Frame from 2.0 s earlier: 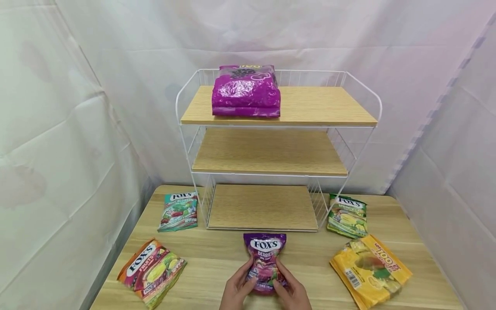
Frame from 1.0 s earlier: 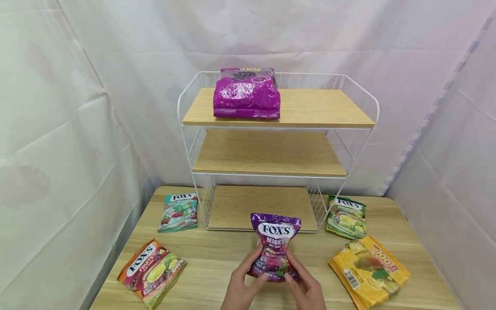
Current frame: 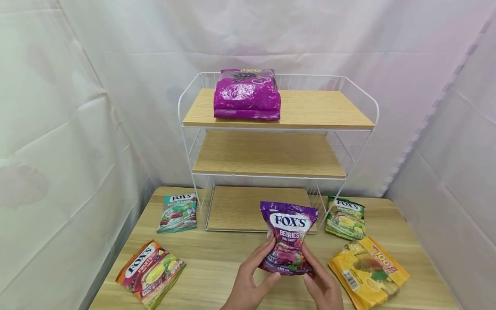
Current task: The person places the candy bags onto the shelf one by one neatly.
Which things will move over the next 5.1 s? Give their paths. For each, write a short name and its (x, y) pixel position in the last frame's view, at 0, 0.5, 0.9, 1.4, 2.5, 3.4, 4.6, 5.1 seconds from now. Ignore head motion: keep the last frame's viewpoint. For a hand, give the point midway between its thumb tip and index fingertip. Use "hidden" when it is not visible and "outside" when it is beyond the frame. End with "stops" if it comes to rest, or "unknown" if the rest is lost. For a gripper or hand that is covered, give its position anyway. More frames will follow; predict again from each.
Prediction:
purple Fox's Berries candy bag: (288, 239) (297, 235) (302, 231) (311, 216) (318, 187) (325, 160) (329, 139) (330, 132)
left hand: (277, 260) (284, 261) (287, 258) (294, 244) (302, 214) (304, 182) (306, 157) (310, 146)
right hand: (305, 264) (319, 264) (323, 262) (331, 248) (331, 220) (336, 194) (340, 168) (340, 160)

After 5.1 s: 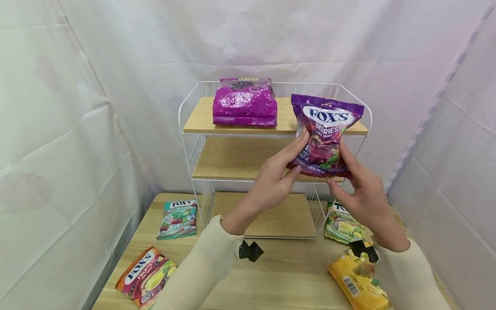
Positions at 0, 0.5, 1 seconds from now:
left hand: (305, 151) (310, 139) (313, 130)
right hand: (335, 164) (341, 155) (342, 148)

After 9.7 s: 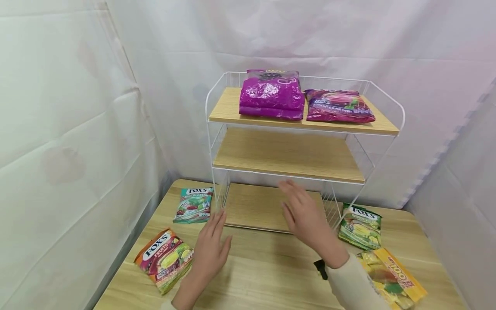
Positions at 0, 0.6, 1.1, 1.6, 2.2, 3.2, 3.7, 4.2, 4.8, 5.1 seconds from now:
orange and red Fox's Fruits candy bag: (165, 260) (165, 260) (165, 260) (166, 258) (165, 258) (170, 259) (178, 259) (183, 257) (190, 254) (197, 254)
left hand: (229, 224) (200, 249) (172, 265) (146, 278) (144, 277) (152, 275) (160, 273) (170, 270) (178, 266) (185, 265)
right hand: (281, 194) (239, 230) (211, 245) (196, 247) (190, 249) (187, 255) (192, 255) (194, 254) (201, 254) (208, 254)

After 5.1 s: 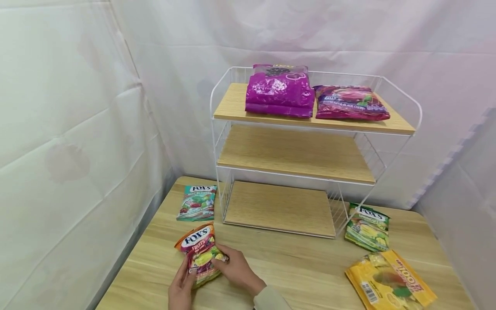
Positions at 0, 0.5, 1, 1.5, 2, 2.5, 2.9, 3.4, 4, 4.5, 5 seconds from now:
orange and red Fox's Fruits candy bag: (201, 254) (210, 253) (220, 255) (229, 256) (240, 259) (249, 261) (255, 263) (258, 262) (257, 256) (257, 248) (256, 242)
left hand: (188, 264) (199, 262) (209, 262) (218, 261) (229, 262) (240, 264) (245, 267) (248, 267) (246, 261) (245, 253) (245, 248)
right hand: (211, 253) (220, 256) (228, 261) (235, 265) (246, 268) (257, 272) (263, 275) (266, 275) (266, 271) (265, 264) (265, 259)

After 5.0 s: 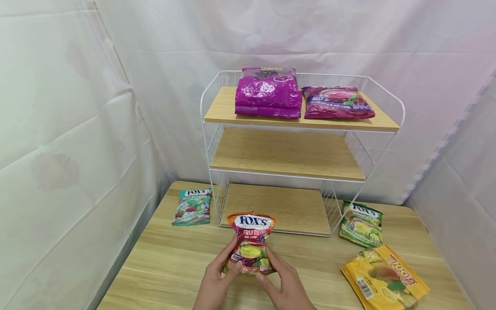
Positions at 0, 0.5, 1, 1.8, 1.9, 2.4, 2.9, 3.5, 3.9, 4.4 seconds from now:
orange and red Fox's Fruits candy bag: (250, 243) (250, 237) (250, 231) (247, 211) (247, 209) (246, 195) (246, 183) (247, 171) (245, 165) (247, 156)
left hand: (240, 250) (238, 245) (237, 240) (232, 224) (232, 222) (230, 207) (230, 193) (232, 181) (230, 173) (232, 162)
right hand: (260, 260) (259, 256) (259, 251) (257, 233) (257, 231) (258, 216) (266, 207) (268, 191) (265, 184) (264, 174)

